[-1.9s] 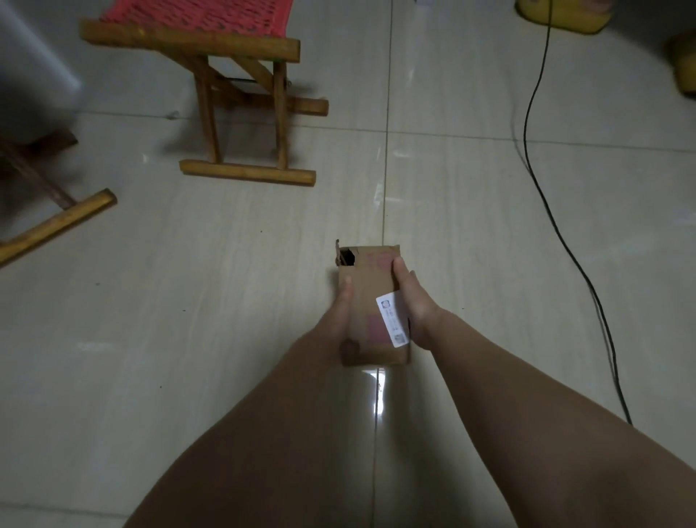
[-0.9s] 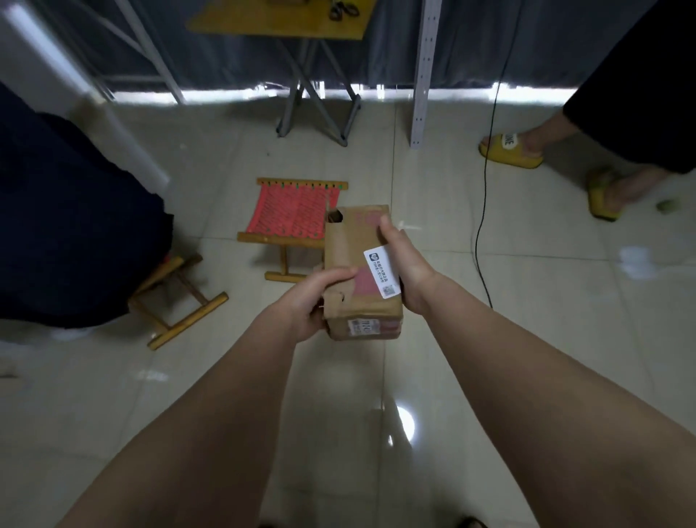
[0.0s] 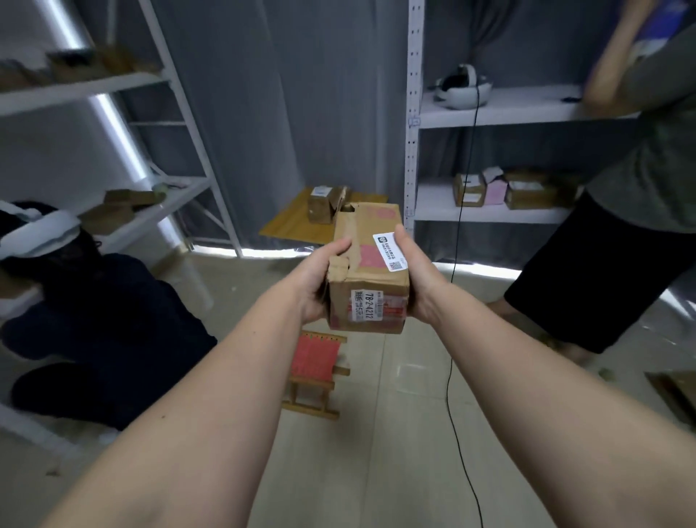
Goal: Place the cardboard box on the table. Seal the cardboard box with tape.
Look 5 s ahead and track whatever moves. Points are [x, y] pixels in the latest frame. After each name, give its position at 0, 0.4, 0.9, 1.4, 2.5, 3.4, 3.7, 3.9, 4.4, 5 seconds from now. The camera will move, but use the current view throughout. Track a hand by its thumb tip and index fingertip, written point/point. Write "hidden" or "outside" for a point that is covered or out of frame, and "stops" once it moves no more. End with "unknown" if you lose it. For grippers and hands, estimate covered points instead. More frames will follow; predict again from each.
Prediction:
cardboard box with pink marks and torn flap: [369, 268] [344, 218] [323, 166] [358, 135] [346, 118] [326, 120] [319, 122] [304, 126] [290, 168] [296, 200]
left hand: [356, 241]/[374, 260] [330, 187]/[347, 211] [315, 148]/[321, 159] [354, 122]/[358, 133] [342, 105]/[346, 116] [318, 102]/[323, 120] [313, 109]/[316, 123] [301, 116]/[305, 128] [292, 163]/[289, 168] [302, 190]/[294, 194]
right hand: [394, 226]/[364, 258] [366, 181]/[344, 209] [340, 136]/[330, 160] [374, 114]/[358, 136] [354, 100]/[346, 118] [330, 105]/[326, 119] [325, 111]/[321, 120] [311, 117]/[307, 127] [304, 169]/[300, 167] [302, 187]/[303, 191]

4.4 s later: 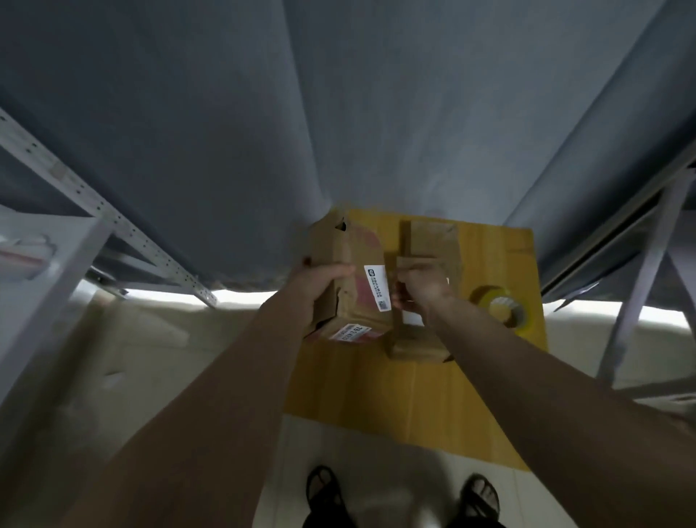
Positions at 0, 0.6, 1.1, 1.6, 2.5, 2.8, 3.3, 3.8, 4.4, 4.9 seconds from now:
cardboard box with pink marks and torn flap: [352, 280] [353, 315] [365, 379] [387, 451] [367, 433] [370, 430] [379, 430] [380, 443] [434, 449] [442, 386]
left hand: [361, 270]/[341, 265] [370, 292]/[335, 277] [359, 338]/[364, 337] [384, 436]/[366, 395] [365, 415]/[345, 381] [378, 434]/[348, 360] [347, 405]/[371, 369] [335, 412]/[361, 393] [403, 440]/[389, 359] [417, 388]/[404, 328]
right hand: [399, 278]/[392, 283] [369, 285]/[365, 278] [362, 342]/[368, 314] [400, 410]/[408, 379] [376, 395]/[376, 423] [376, 408]/[369, 414] [431, 353]/[428, 345] [397, 419]/[406, 354] [460, 414]/[441, 391] [467, 340]/[448, 340]

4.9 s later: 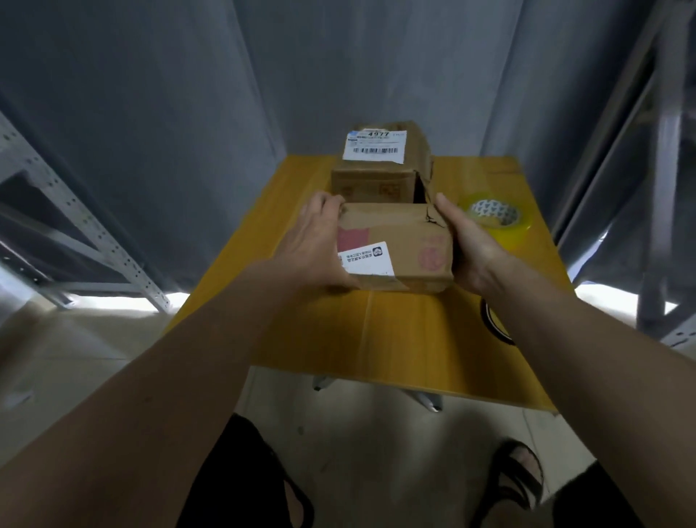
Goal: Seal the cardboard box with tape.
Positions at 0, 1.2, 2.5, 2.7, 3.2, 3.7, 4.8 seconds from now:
cardboard box with pink marks and torn flap: [393, 247] [405, 270] [409, 278] [411, 280] [416, 255] [412, 262] [412, 262]
yellow packing tape roll: [495, 218] [485, 211] [480, 174] [468, 156] [448, 165] [395, 193] [384, 188]
left hand: [367, 286]/[344, 200] [364, 260]/[375, 215] [442, 260]/[421, 219] [419, 299]/[420, 220] [405, 271]/[395, 191] [374, 199]/[381, 176] [365, 197]/[368, 154]
right hand: [430, 197]/[408, 217] [479, 206]/[469, 214] [479, 156]/[477, 164] [472, 130]/[468, 161] [484, 104]/[482, 147] [432, 127]/[416, 164] [380, 129]/[381, 153]

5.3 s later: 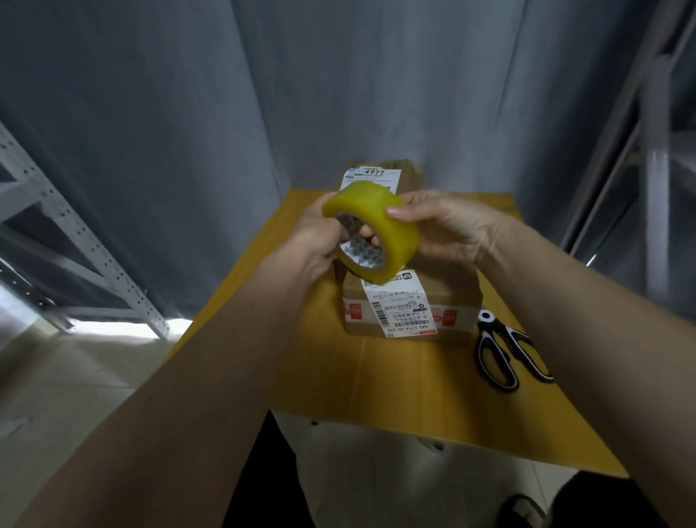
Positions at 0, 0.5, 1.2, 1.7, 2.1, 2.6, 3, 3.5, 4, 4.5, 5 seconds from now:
yellow packing tape roll: [370, 231] [321, 236] [294, 264] [291, 270] [290, 270] [288, 273] [281, 273] [281, 272] [273, 282] [281, 289] [285, 276]
left hand: [340, 243]/[354, 200] [313, 212]/[323, 222] [297, 209]/[300, 239] [281, 197]/[291, 233] [293, 205]/[283, 241] [297, 209]/[288, 244] [293, 209]/[278, 241] [291, 211]/[276, 242] [292, 221]/[272, 246] [286, 223]/[273, 248] [271, 257]/[268, 239]
right hand: [384, 216]/[362, 223] [315, 198]/[298, 214] [279, 256]/[290, 242] [300, 259]/[288, 262] [301, 270]/[292, 261] [289, 270]/[286, 267] [289, 267]/[280, 264] [299, 276]/[291, 269] [278, 271]/[275, 273] [292, 285]/[283, 284] [286, 274]/[283, 271]

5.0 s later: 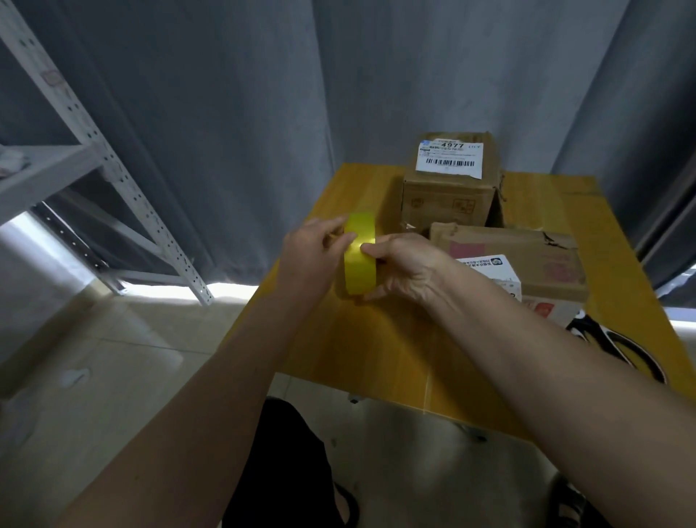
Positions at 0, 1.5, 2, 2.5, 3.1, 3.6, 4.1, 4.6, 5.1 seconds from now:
yellow packing tape roll: [360, 254] [360, 261] [358, 263] [359, 262] [357, 261] [352, 261] [347, 242] [426, 170] [472, 212]
left hand: [347, 233]/[343, 214] [341, 224]/[337, 231] [341, 237]/[339, 242] [338, 230]/[333, 237] [345, 238]/[344, 232] [332, 234]/[325, 232] [318, 196]/[312, 191] [385, 148]/[393, 155] [401, 156]/[407, 151]
right hand: [360, 252]/[359, 249] [356, 260]/[357, 251] [353, 263]/[357, 255] [353, 264]/[358, 259] [351, 257]/[354, 256] [342, 259]/[346, 256] [325, 244]/[347, 239] [412, 178]/[419, 175] [446, 194]/[449, 202]

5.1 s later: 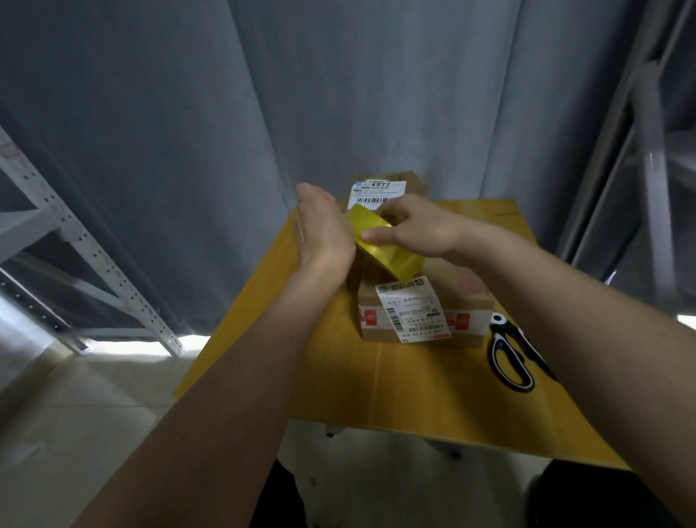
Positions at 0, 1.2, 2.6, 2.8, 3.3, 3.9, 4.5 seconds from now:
yellow packing tape roll: [385, 243] [373, 244] [373, 232] [372, 236] [385, 227] [410, 201] [443, 215]
left hand: [321, 202]/[326, 197] [332, 224]/[332, 228] [345, 212]/[350, 212] [344, 213]/[350, 216] [353, 202]/[354, 203] [353, 222]/[354, 222] [350, 237]/[350, 247]
right hand: [358, 231]/[365, 237] [348, 231]/[352, 233] [364, 274]/[368, 232] [363, 276]/[366, 231] [376, 259]/[381, 237] [416, 206]/[442, 190] [452, 220]/[467, 208]

